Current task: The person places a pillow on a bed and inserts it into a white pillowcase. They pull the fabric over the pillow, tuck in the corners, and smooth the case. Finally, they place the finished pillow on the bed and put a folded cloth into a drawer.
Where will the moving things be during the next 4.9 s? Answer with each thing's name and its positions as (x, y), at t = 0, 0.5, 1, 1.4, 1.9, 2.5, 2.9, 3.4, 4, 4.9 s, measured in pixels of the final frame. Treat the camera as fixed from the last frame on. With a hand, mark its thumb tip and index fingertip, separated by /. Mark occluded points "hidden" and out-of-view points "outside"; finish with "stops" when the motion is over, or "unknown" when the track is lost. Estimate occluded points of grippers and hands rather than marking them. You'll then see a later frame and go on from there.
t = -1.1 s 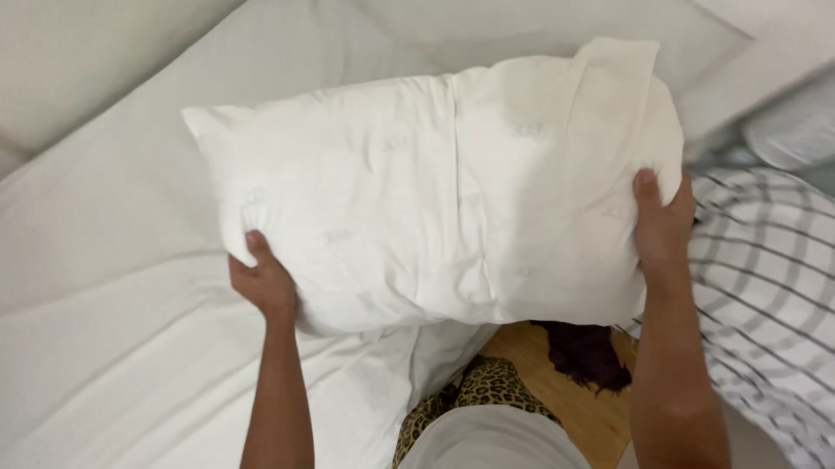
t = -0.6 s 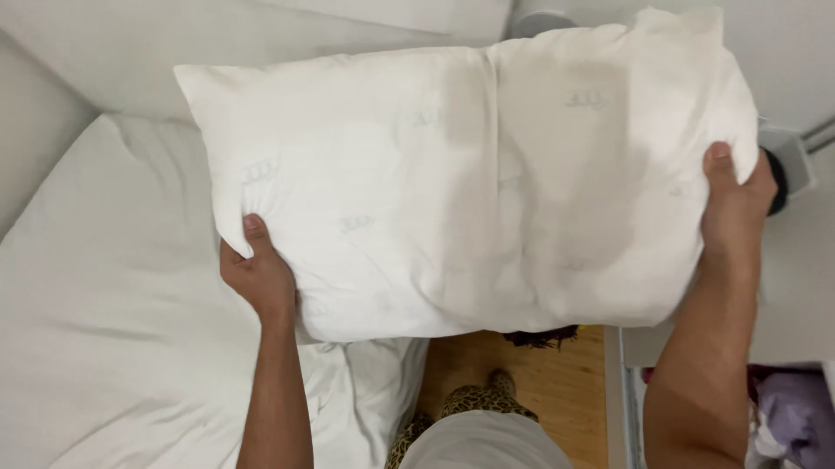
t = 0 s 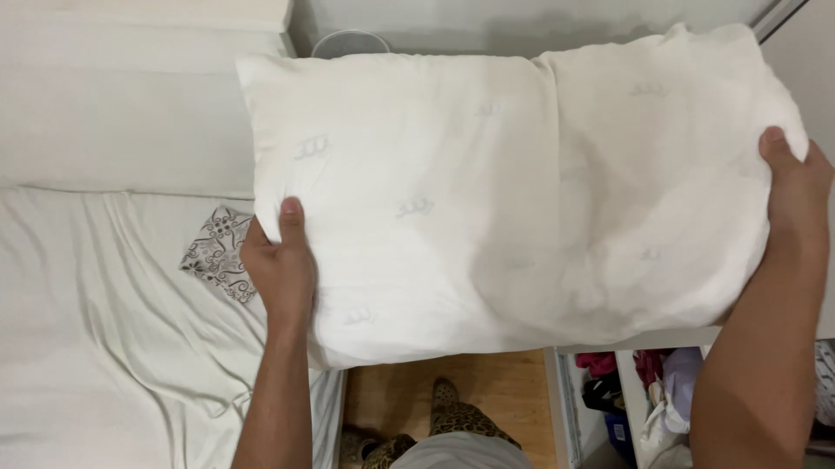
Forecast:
white pillow: (519, 202) (522, 174) (547, 168) (565, 201) stops
folded swirl-patterned cloth: (222, 253) (222, 253) (222, 253) (222, 253) (222, 253) (222, 253) (222, 253) (151, 224) (120, 197) (190, 298)
left hand: (290, 200)/(290, 195) (373, 124)/(331, 130) (530, 146)/(509, 105) (523, 149)/(496, 103) (328, 213)/(311, 187) (269, 296)/(267, 289) (268, 298)/(256, 292) (279, 286)/(250, 276) (251, 260)/(236, 265) (272, 367)/(275, 350)
right hand: (772, 125)/(781, 131) (733, 106)/(724, 125) (660, 107)/(667, 85) (620, 119)/(623, 98) (327, 244)/(315, 210) (302, 277)/(313, 270) (286, 262)/(263, 248) (291, 258)/(285, 257) (255, 234)/(292, 224) (302, 323)/(301, 324)

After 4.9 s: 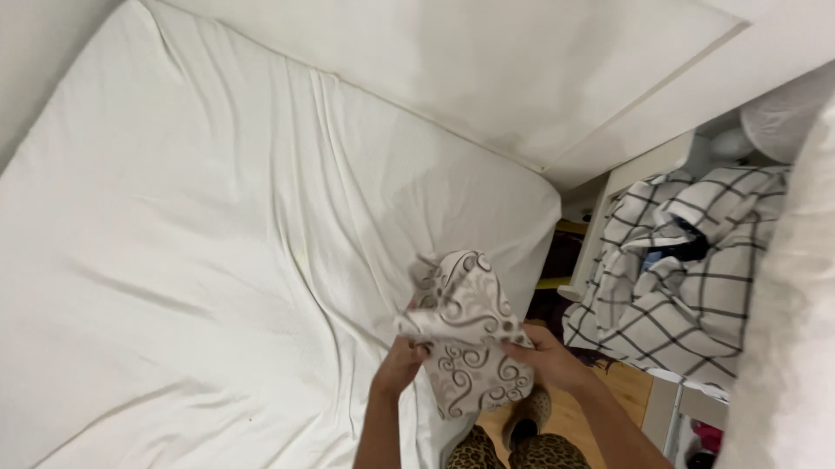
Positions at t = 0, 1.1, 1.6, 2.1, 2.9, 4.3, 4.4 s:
folded swirl-patterned cloth: (467, 334) outside outside outside hidden hidden hidden
left hand: (422, 346)/(410, 315) outside outside outside outside outside outside
right hand: (505, 346)/(491, 338) outside outside outside outside outside outside

